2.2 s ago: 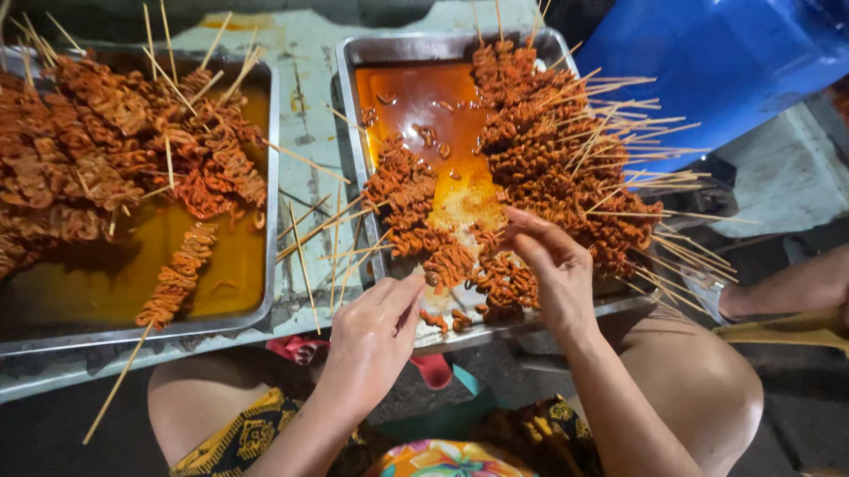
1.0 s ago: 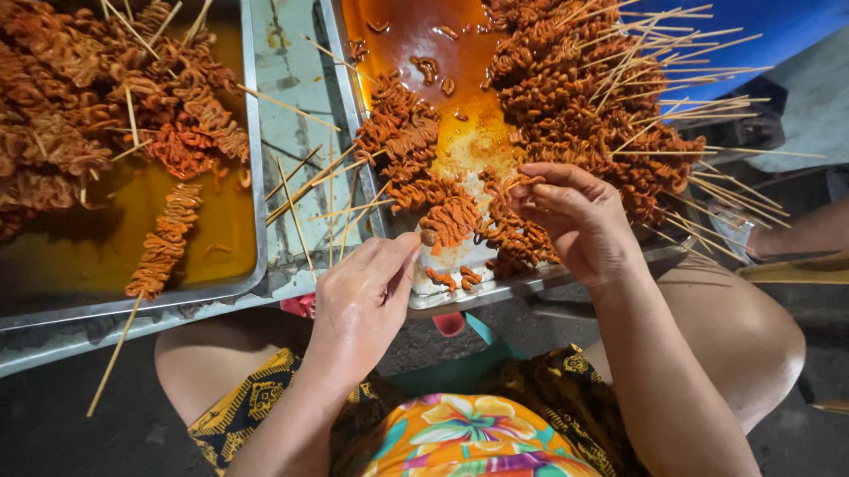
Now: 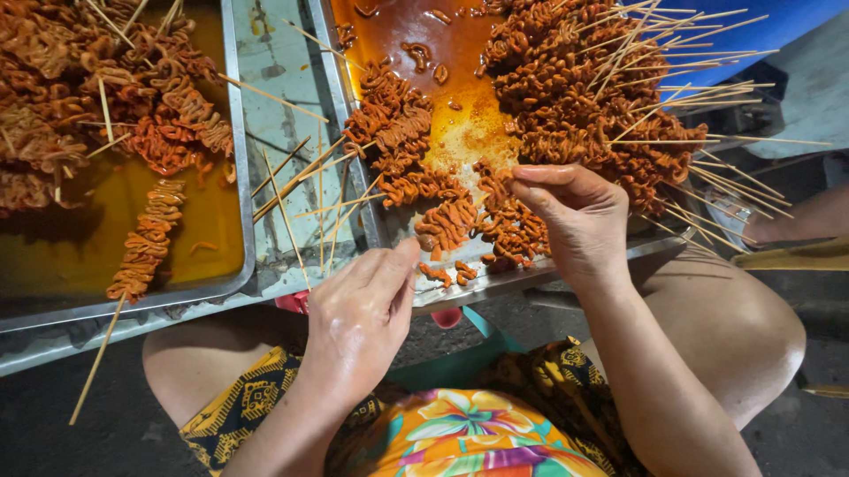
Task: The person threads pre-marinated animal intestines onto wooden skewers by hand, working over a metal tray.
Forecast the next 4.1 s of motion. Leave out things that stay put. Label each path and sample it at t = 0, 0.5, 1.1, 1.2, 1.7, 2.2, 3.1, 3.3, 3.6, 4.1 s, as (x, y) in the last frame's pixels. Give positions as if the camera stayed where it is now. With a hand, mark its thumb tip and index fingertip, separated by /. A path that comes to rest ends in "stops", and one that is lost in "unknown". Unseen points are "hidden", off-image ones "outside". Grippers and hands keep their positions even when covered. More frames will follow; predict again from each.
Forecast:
orange marinated intestine strand: (499, 188) (502, 189) (498, 191) (498, 187) (501, 184) (500, 185) (500, 183) (504, 191) (504, 193) (485, 207)
left hand: (411, 273)/(415, 245) (415, 278)/(415, 245) (416, 267)/(415, 245) (410, 264)/(411, 239) (415, 260)/(417, 234) (414, 262)/(418, 236) (412, 273)/(419, 235) (411, 254)/(412, 234) (412, 255)/(417, 233) (422, 258)/(426, 233)
right hand: (523, 191)/(526, 173) (526, 193)/(527, 176) (532, 188)/(532, 168) (546, 167)/(525, 176) (534, 180)/(527, 168) (531, 181)/(525, 170) (523, 184)/(525, 170) (539, 188)/(532, 178) (532, 188)/(526, 182) (505, 202)/(500, 189)

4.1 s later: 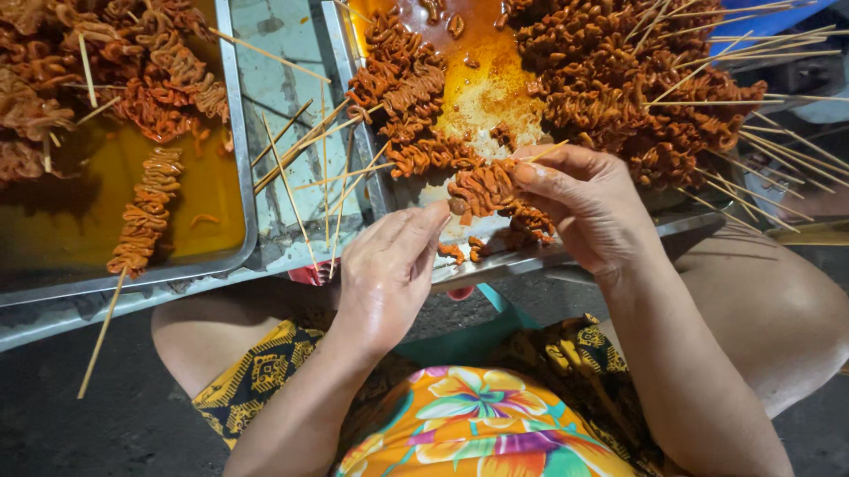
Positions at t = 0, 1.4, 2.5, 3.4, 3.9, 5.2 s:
wooden skewer threaded with intestines: (484, 188) (426, 140) (429, 138) (440, 152) (466, 187) (477, 188)
orange marinated intestine strand: hidden hidden hidden (506, 184) (538, 168) (537, 170)
left hand: (437, 234)/(442, 207) (376, 186)/(371, 181) (376, 185)/(370, 182) (386, 193)/(385, 182) (419, 223)/(417, 207) (415, 244)/(428, 207)
right hand: (531, 170)/(527, 155) (504, 239)/(466, 233) (503, 225)/(504, 205) (533, 173)/(523, 167) (561, 151)/(546, 135) (571, 151)/(553, 150)

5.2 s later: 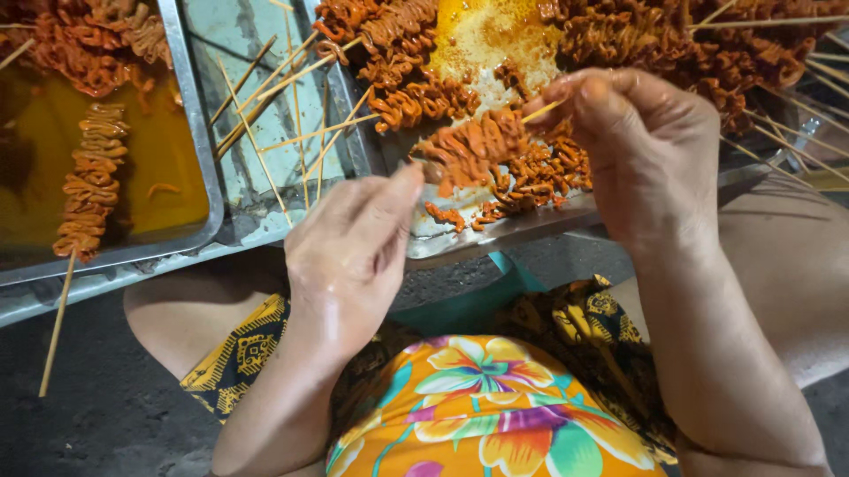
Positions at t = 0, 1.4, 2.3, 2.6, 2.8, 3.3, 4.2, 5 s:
wooden skewer threaded with intestines: (476, 143) (476, 122) (452, 105) (424, 101) (423, 99) (418, 98) (422, 99) (431, 127)
left hand: (405, 212)/(416, 171) (411, 178)/(407, 156) (393, 166)/(386, 149) (360, 160)/(351, 154) (360, 159)/(351, 156) (360, 157)/(346, 153) (361, 159)/(348, 156) (368, 182)/(360, 167)
right hand: (596, 90)/(573, 89) (517, 197)/(498, 168) (567, 170)/(564, 133) (597, 167)/(598, 139) (552, 197)/(558, 169) (588, 128)/(579, 101) (586, 145)/(580, 137) (568, 120)/(568, 100)

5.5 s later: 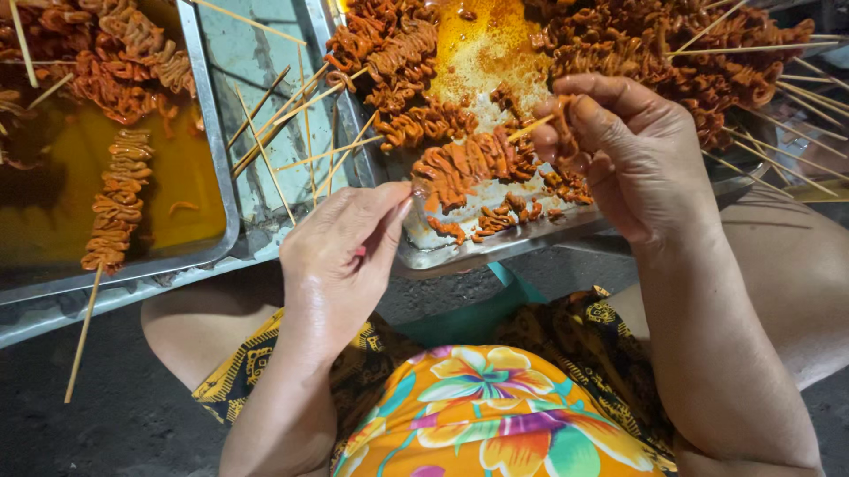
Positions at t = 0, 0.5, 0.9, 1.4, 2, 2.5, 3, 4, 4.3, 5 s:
wooden skewer threaded with intestines: (467, 162) (470, 165) (470, 162) (482, 162) (479, 160) (478, 157) (497, 146) (494, 155) (491, 157) (491, 173)
orange marinated intestine strand: (566, 130) (570, 126) (568, 124) (569, 117) (564, 112) (560, 115) (542, 126) (545, 122) (537, 122) (536, 144)
left hand: (405, 206)/(404, 187) (413, 211)/(409, 193) (410, 202)/(406, 182) (420, 225)/(421, 193) (419, 218)/(414, 193) (414, 214)/(412, 181) (425, 208)/(426, 182) (428, 214)/(428, 187) (427, 225)/(427, 190) (431, 244)/(433, 202)
right hand: (586, 107)/(571, 88) (588, 109)/(582, 85) (587, 114)/(585, 88) (585, 104)/(586, 93) (590, 111)/(592, 107) (585, 113)/(579, 104) (593, 126)/(571, 100) (592, 99)/(596, 91) (582, 111)/(589, 95) (575, 125)/(569, 114)

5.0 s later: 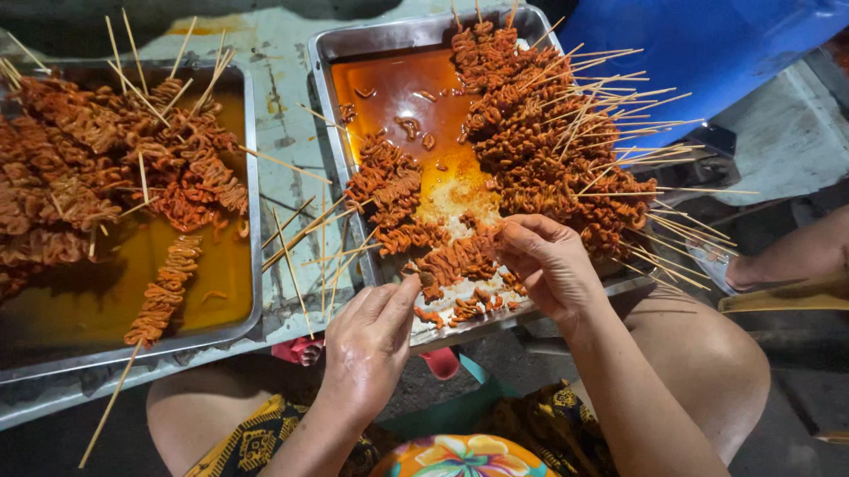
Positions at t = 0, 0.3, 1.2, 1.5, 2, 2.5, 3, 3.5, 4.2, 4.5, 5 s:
wooden skewer threaded with intestines: (458, 261) (456, 258) (454, 247) (440, 230) (436, 226) (433, 229) (458, 249) (458, 251) (459, 252) (463, 246) (464, 245)
orange marinated intestine strand: (491, 244) (485, 239) (482, 223) hidden hidden hidden hidden hidden hidden hidden hidden
orange marinated intestine strand: hidden hidden hidden hidden hidden (502, 244) (509, 228) (509, 228) (486, 227) (498, 222) (516, 213)
left hand: (413, 313)/(415, 277) (414, 310)/(419, 274) (419, 280)/(418, 263) (393, 272)/(391, 258) (393, 265)/(388, 254) (388, 269)/(385, 258) (409, 288)/(406, 271) (412, 289)/(409, 270) (419, 312)/(424, 275) (415, 294)/(415, 273) (413, 293)/(414, 267)
right hand: (515, 230)/(511, 223) (501, 237)/(502, 230) (487, 236)/(481, 213) (550, 222)/(549, 199) (519, 263)/(526, 253) (520, 244)/(516, 230) (529, 218)/(526, 207) (527, 220)/(523, 210) (498, 233)/(499, 219) (527, 215)/(518, 232) (519, 219)/(510, 214)

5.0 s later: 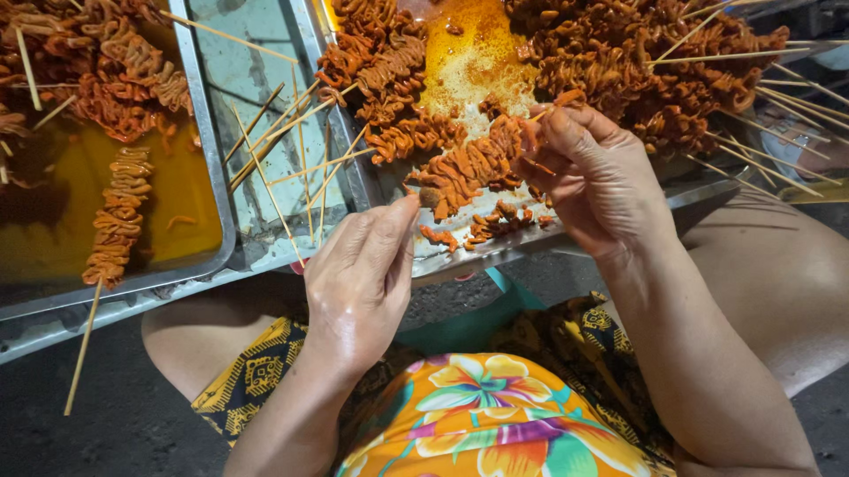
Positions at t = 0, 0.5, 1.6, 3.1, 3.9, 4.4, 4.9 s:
orange marinated intestine strand: (557, 109) (546, 130) (527, 136) (540, 123) (536, 131) (540, 125) (547, 124)
left hand: (412, 230)/(409, 198) (404, 235)/(412, 196) (406, 211)/(402, 191) (402, 226)/(403, 197) (427, 217)/(425, 194) (432, 222)/(432, 202) (422, 225)/(429, 192)
right hand: (561, 118)/(547, 111) (576, 114)/(561, 114) (580, 106)/(546, 124) (574, 124)/(571, 113) (506, 159)/(519, 110) (524, 145)/(529, 104) (547, 135)/(538, 109)

